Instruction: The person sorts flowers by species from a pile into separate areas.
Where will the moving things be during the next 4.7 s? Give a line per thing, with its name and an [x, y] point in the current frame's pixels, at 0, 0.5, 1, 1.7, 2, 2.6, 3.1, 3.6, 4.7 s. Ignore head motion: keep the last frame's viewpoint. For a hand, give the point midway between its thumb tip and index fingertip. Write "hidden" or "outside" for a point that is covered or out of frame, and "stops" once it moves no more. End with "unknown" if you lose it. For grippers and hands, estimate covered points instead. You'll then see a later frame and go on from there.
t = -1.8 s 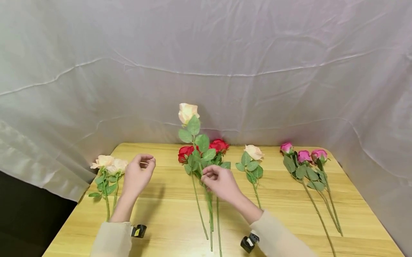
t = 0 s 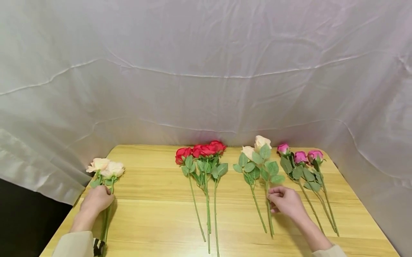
cream rose with bare stem: [111, 193] [114, 193] [113, 193] [119, 187] [122, 188] [129, 188] [140, 184] [156, 177] [184, 169]
left hand: [109, 198] [111, 195] [114, 191] [120, 185] [126, 182] [136, 178] [147, 173] [159, 167] [185, 161]
right hand: [269, 194] [270, 198] [271, 200] [270, 201] [271, 201] [269, 200] [270, 194] [256, 181] [207, 175]

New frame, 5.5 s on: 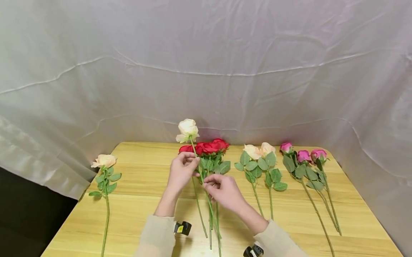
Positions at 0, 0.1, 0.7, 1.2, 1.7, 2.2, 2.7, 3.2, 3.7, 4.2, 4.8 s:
cream rose with bare stem: [199, 166] [200, 166] [210, 163] [232, 161] [249, 165] [260, 171] [261, 176] stops
open peach rose with small leaves: [106, 189] [106, 189] [106, 189] [106, 189] [106, 189] [106, 189] [106, 189] [106, 189] [106, 189] [100, 181] [99, 180]
left hand: [200, 158] [200, 158] [199, 155] [181, 158] [153, 161] [130, 166] [113, 177] [113, 185] [112, 186] stops
right hand: [204, 185] [205, 185] [214, 182] [234, 182] [252, 183] [262, 185] [264, 187] [264, 190] [264, 190] [265, 183] [253, 171]

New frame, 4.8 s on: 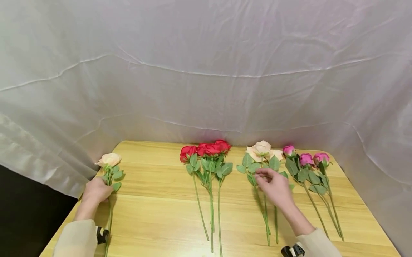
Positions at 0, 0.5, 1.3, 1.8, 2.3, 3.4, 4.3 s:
open peach rose with small leaves: [110, 187] [118, 179] [147, 165] [167, 161] [180, 157] [192, 157] [235, 153]
left hand: [112, 188] [117, 175] [148, 163] [167, 158] [181, 156] [186, 154] [206, 170]
right hand: [256, 173] [239, 169] [209, 173] [195, 180] [188, 187] [196, 186] [233, 185]

